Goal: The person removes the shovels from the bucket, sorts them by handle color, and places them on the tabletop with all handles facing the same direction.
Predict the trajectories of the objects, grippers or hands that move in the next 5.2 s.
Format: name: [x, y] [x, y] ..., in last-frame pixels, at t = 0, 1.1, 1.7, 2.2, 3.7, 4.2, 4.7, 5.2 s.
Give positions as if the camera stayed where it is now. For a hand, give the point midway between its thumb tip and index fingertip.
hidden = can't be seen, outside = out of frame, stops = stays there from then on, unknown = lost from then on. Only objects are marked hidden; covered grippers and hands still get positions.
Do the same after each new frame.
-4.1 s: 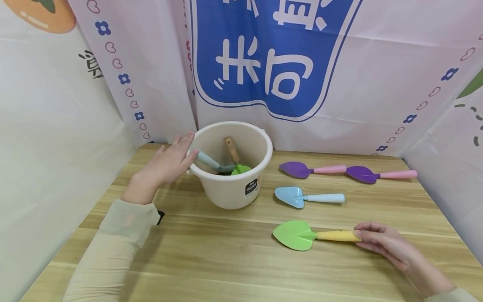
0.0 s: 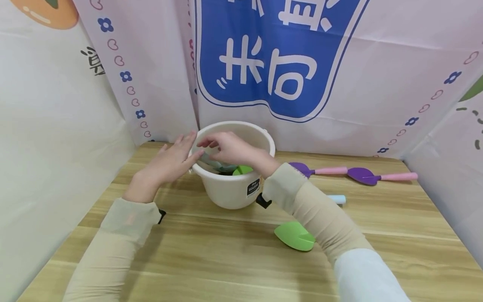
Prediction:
light blue shovel with broad blade: [217, 166] [217, 161] [222, 153] [223, 152] [223, 165] [225, 154] [232, 147] [246, 145]
right hand: [197, 152] [199, 149] [210, 134] [214, 129] [213, 146] [221, 133] [237, 125] [263, 122]

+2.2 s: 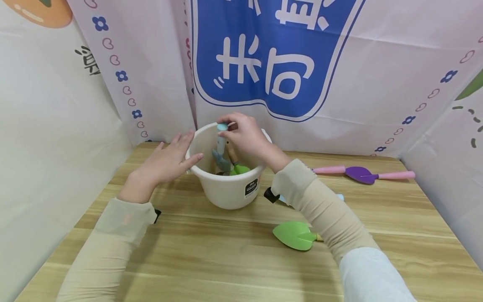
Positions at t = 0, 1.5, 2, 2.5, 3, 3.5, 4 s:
light blue shovel with broad blade: [220, 152] [221, 165] [222, 154] [229, 147] [243, 145] [262, 135] [287, 130]
right hand: [212, 129] [210, 146] [219, 133] [234, 125] [261, 121] [287, 115] [319, 114]

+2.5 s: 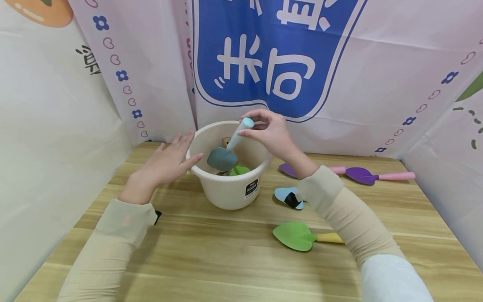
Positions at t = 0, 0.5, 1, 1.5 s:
light blue shovel with broad blade: [230, 148] [244, 145] [263, 135] [288, 130]
right hand: [235, 126] [261, 122] [288, 115] [320, 114]

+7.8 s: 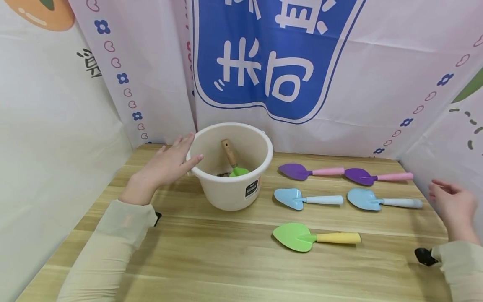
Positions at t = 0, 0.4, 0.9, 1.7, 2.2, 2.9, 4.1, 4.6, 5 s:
right hand: [422, 181] [415, 158] [373, 139] [283, 126] [247, 128] [225, 138] [218, 151] [220, 142] [222, 147]

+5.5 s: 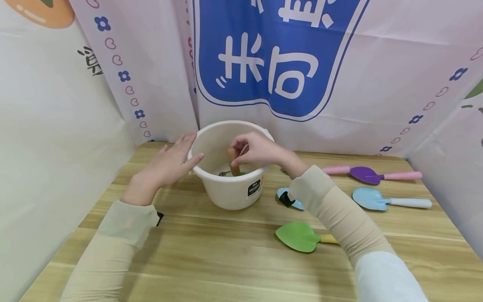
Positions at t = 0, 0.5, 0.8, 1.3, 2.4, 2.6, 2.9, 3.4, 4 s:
green shovel with wooden handle: [236, 172] [237, 167] [240, 155] [243, 143] [257, 125] [262, 124] [275, 121] [297, 123] [325, 134]
right hand: [226, 159] [229, 150] [234, 134] [242, 124] [273, 106] [283, 105] [301, 103] [327, 107] [356, 121]

